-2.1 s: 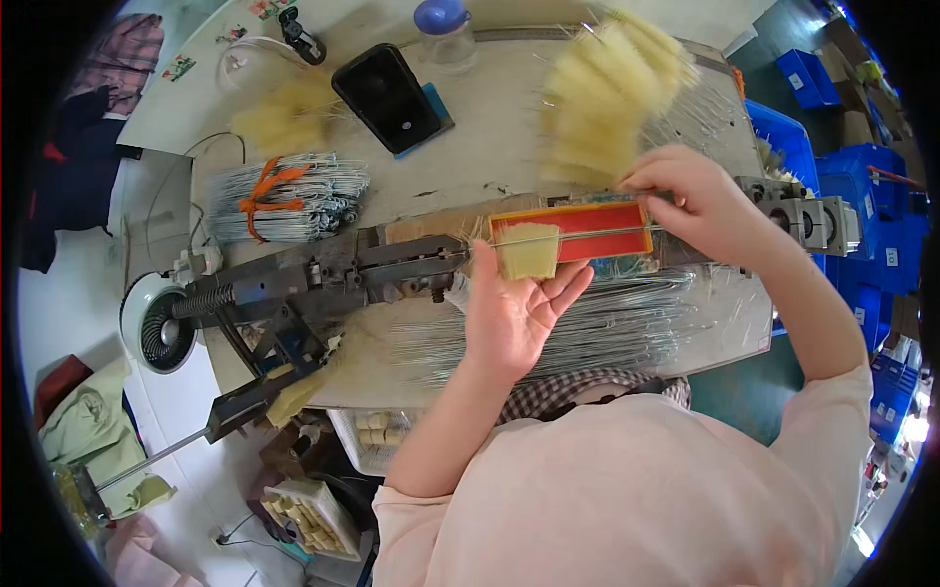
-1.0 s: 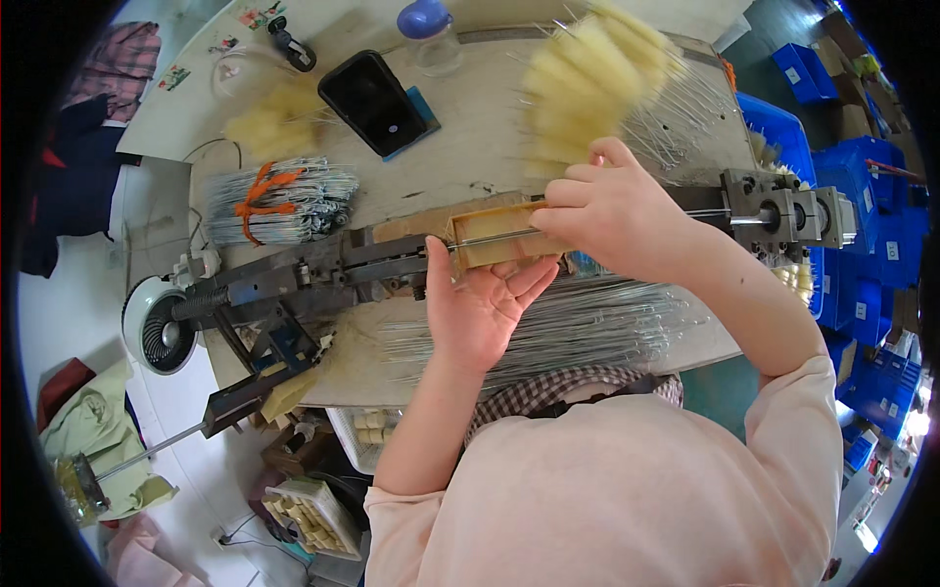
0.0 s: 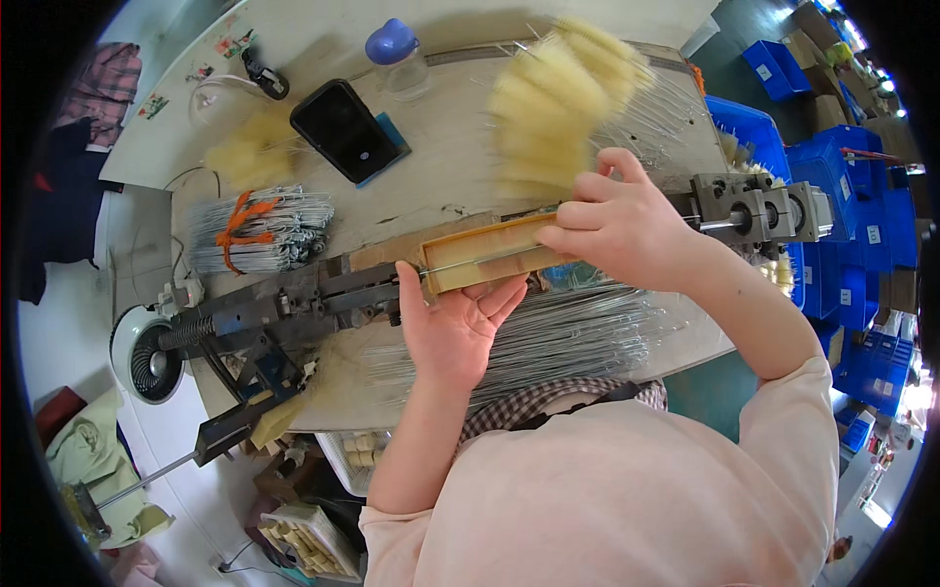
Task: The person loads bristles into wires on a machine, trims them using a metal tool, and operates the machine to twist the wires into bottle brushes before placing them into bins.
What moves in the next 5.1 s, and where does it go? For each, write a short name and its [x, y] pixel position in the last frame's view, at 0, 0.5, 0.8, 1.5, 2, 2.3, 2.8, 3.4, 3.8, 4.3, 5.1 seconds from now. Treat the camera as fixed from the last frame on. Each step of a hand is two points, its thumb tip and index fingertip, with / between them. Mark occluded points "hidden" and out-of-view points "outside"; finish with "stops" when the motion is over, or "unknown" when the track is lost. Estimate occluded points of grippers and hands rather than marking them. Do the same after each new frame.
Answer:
red and yellow tray: [499, 252] [503, 252] [499, 253] [502, 253] [497, 252] [488, 255] [497, 254] [505, 251] [497, 251] [500, 253] [513, 279]
flat metal blade tool: [514, 251] [540, 245] [513, 292] [519, 240] [470, 255] [468, 260] [489, 253] [517, 242] [571, 249] [558, 241] [684, 260]
yellow bristles on wire (bottle brush): [496, 257] [505, 254] [495, 255] [502, 255] [479, 265] [466, 267] [472, 265] [504, 256] [508, 251] [504, 255] [551, 248]
left hand: [396, 266]/[482, 239] [397, 266]/[480, 235] [401, 269]/[479, 241] [399, 267]/[476, 239] [392, 270]/[485, 237] [385, 272]/[489, 235] [375, 286]/[479, 248] [384, 273]/[482, 239] [442, 286]/[479, 246] [462, 290]/[485, 248] [490, 313]/[485, 289]
right hand: [584, 243]/[558, 240] [612, 238]/[582, 231] [594, 270]/[565, 266] [587, 235]/[573, 228] [539, 250]/[521, 239] [534, 259]/[515, 254] [531, 297]/[504, 290] [583, 239]/[569, 231] [619, 299]/[597, 261] [602, 312]/[579, 254] [686, 292]/[682, 269]

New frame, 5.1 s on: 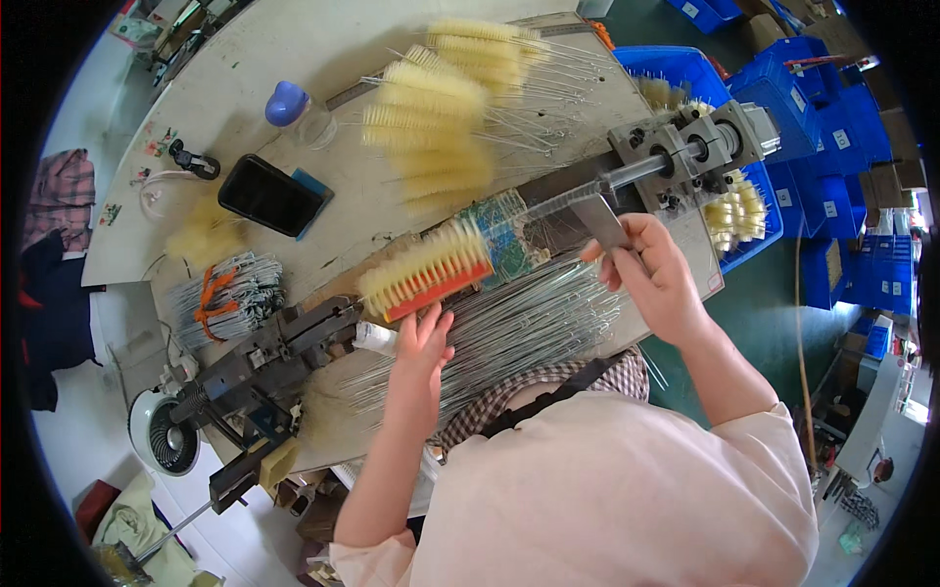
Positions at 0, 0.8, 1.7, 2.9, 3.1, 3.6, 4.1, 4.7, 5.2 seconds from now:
red and yellow tray: [441, 292] [441, 292] [441, 292] [441, 292] [441, 292] [441, 292] [441, 292] [441, 292] [420, 287]
flat metal blade tool: [605, 225] [605, 261] [448, 296] [475, 222] [480, 210] [634, 178] [390, 333] [399, 335] [474, 344]
white wrapped clamp lever: [376, 339] [376, 339] [416, 331] [391, 345] [391, 345] [399, 347] [407, 349] [377, 336] [374, 344]
yellow bristles on wire (bottle brush): [426, 267] [426, 267] [426, 267] [442, 200] [428, 207] [428, 207] hidden hidden hidden
U-shaped metal wire: hidden hidden hidden [242, 293] [363, 240] [502, 253] [475, 243] [471, 246] [418, 269]
left hand: [426, 328]/[427, 305] [286, 507]/[301, 502] [433, 368]/[410, 332] [352, 411]/[378, 383] [362, 387]/[374, 376] [433, 322]/[421, 326] [366, 367]/[360, 354] [434, 325]/[398, 306] [362, 373]/[378, 367]
right hand: [616, 257]/[605, 234] [620, 261]/[614, 248] [441, 311]/[439, 310] [512, 190]/[494, 181] [495, 196]/[476, 186] [593, 165]/[578, 144] [404, 303]/[380, 298] [410, 296]/[374, 286] [476, 317]/[416, 310]

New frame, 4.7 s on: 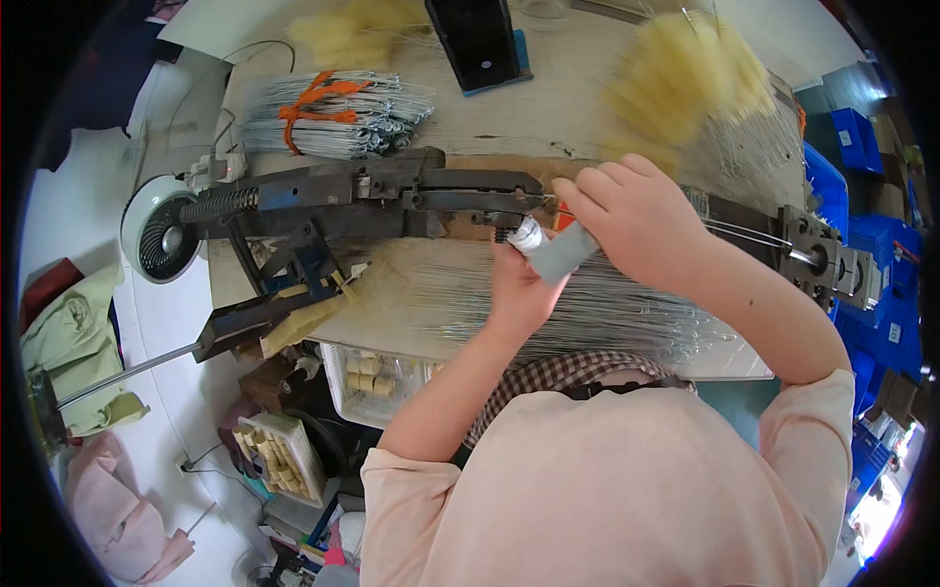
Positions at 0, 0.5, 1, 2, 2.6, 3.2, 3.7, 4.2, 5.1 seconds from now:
red and yellow tray: [564, 217] [599, 220] [636, 283] [631, 215] [620, 207] [618, 206] [613, 204] [626, 206] [618, 204]
flat metal blade tool: [562, 252] [619, 304] [682, 277] [675, 174] [656, 191] [637, 207] [619, 206] [651, 205] [624, 238]
U-shaped metal wire: [720, 227] [671, 211] stops
bunch of yellow bristles: hidden hidden [387, 281] [595, 217] [598, 204] [598, 203] [598, 204] [618, 207] [610, 205]
left hand: [575, 261]/[546, 221] [461, 265]/[471, 267] [388, 294]/[409, 301] [563, 190]/[609, 212] [512, 189]/[620, 196] [518, 184]/[605, 184] [516, 186]/[605, 183] [521, 182]/[603, 184] [514, 185]/[596, 184]
right hand: [596, 223]/[572, 190] [628, 279]/[589, 239] [688, 286]/[676, 265] [668, 198]/[659, 204] [671, 236]/[656, 221] [699, 228]/[687, 216] [683, 231]/[666, 215] [707, 226]/[695, 204] [678, 253]/[656, 234]

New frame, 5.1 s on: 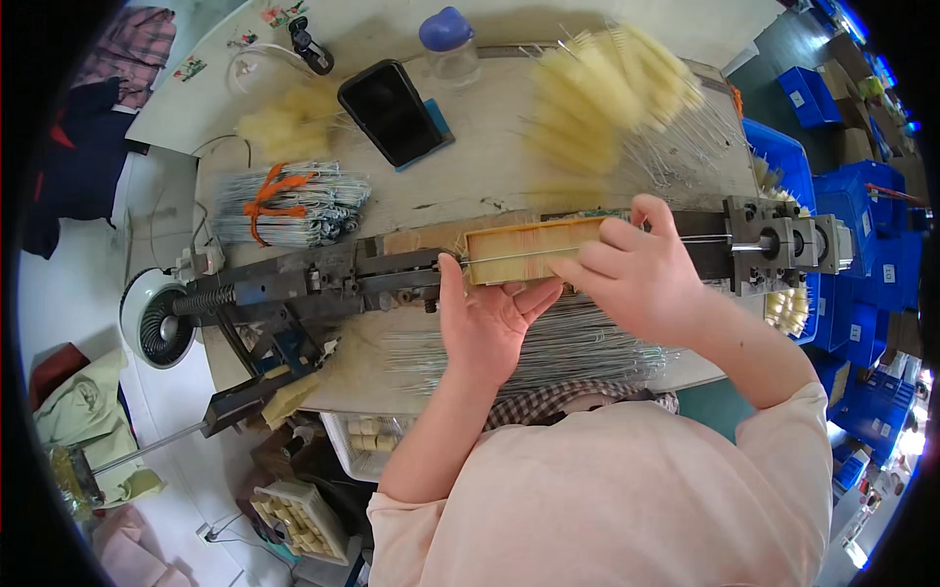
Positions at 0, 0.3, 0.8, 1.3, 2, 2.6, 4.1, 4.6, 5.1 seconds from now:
red and yellow tray: [539, 249] [535, 252] [537, 252] [534, 250] [538, 250] [538, 250] [555, 283] stops
flat metal blade tool: [543, 283] [525, 251] [566, 251] [581, 248] [608, 244] [598, 240] [668, 320] [687, 325] [832, 363]
bunch of yellow bristles: [532, 252] [527, 255] [534, 255] [532, 254] [535, 253] [534, 252] [571, 246] stops
left hand: [437, 257]/[519, 235] [445, 251]/[518, 232] [487, 260]/[521, 245] [435, 255]/[507, 234] [442, 254]/[513, 236] [493, 285]/[516, 242] [304, 427]/[308, 415] [272, 432]/[288, 430] [532, 373]/[540, 345]
right hand: [602, 283]/[572, 273] [595, 251]/[567, 241] [644, 252]/[617, 245] [626, 282]/[600, 276] [641, 258]/[636, 245] [634, 325]/[617, 261] [678, 333]/[675, 310] [689, 331]/[690, 322] [750, 355]/[737, 304]

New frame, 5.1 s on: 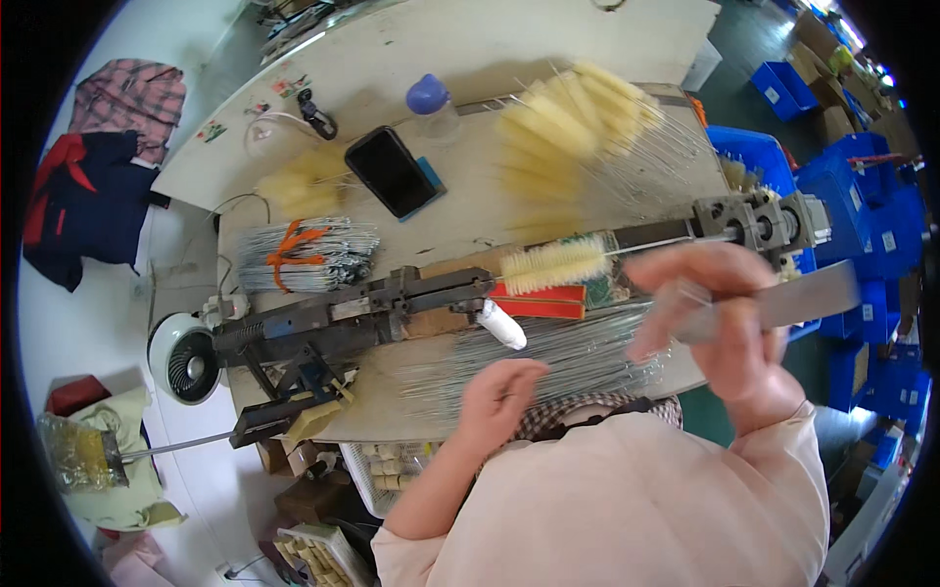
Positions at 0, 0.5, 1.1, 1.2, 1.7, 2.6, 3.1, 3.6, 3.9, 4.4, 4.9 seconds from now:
red and yellow tray: [539, 302] [539, 302] [539, 302] [539, 302] [539, 302] [539, 302] [539, 302] [539, 302] [539, 302] [511, 295] [561, 320]
flat metal blade tool: [778, 302] [750, 207] [720, 145] [716, 138] [719, 143] [726, 129] [563, 363] [489, 307] [490, 321] [548, 356] [592, 311]
white wrapped clamp lever: [501, 324] [520, 317] [446, 316] [446, 316] [446, 316] [446, 316] [476, 322] [490, 335] [466, 324] [458, 329] [458, 329]
U-shaped metal wire: hidden hidden [594, 269] [601, 259] [631, 246] [601, 257] [662, 258] [623, 255] [616, 255] [568, 265] [568, 265]
left hand: [531, 383]/[536, 358] [558, 357]/[551, 322] [514, 353]/[496, 341] [538, 311]/[527, 306] [563, 285]/[549, 286] [506, 296]/[500, 291] [497, 344]/[493, 340] [494, 325]/[500, 302] [506, 335]/[482, 307] [454, 351]/[452, 342] [362, 397]/[378, 395]
right hand: [694, 314]/[669, 271] [604, 288]/[592, 280] [670, 177]/[649, 156] [695, 142]/[673, 117] [698, 138]/[669, 100] [703, 142]/[684, 121] [580, 330]/[567, 322] [508, 295]/[493, 283] [507, 298]/[489, 285] [549, 335]/[513, 316] [608, 309]/[595, 294]

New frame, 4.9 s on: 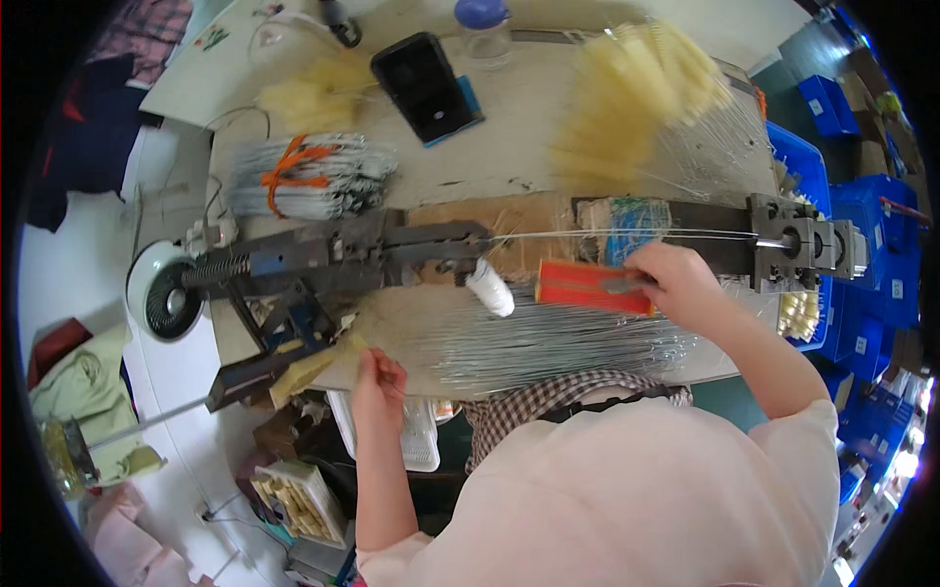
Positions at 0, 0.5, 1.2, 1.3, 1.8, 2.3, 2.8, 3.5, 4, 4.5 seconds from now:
red and yellow tray: [595, 288] [592, 179] [589, 239] [591, 237] [565, 235] [566, 235] [560, 234] [570, 234] stops
flat metal blade tool: [627, 283] [687, 181] [646, 214] [647, 212] [618, 221] [586, 232] [545, 230] [582, 273] [569, 252] [555, 231]
bunch of yellow bristles: [352, 338] [636, 229] [546, 247] [544, 245] [542, 235] [554, 236] [546, 234] [571, 236] [566, 235] [557, 235]
left hand: [355, 345]/[373, 344] [635, 241]/[644, 262] [504, 227]/[571, 228] [491, 228]/[571, 222] [465, 232]/[567, 220] [466, 229]/[557, 219] [461, 227]/[561, 218] [461, 232]/[553, 218] [464, 228]/[556, 217] [467, 227]/[560, 217]
right hand: [644, 285]/[634, 265] [670, 198]/[651, 173] [635, 228]/[624, 213] [656, 219]/[643, 200] [615, 253]/[596, 237] [643, 241]/[627, 232] [611, 238]/[599, 228] [646, 268]/[631, 257] [647, 241]/[636, 228] [615, 236]/[606, 227]

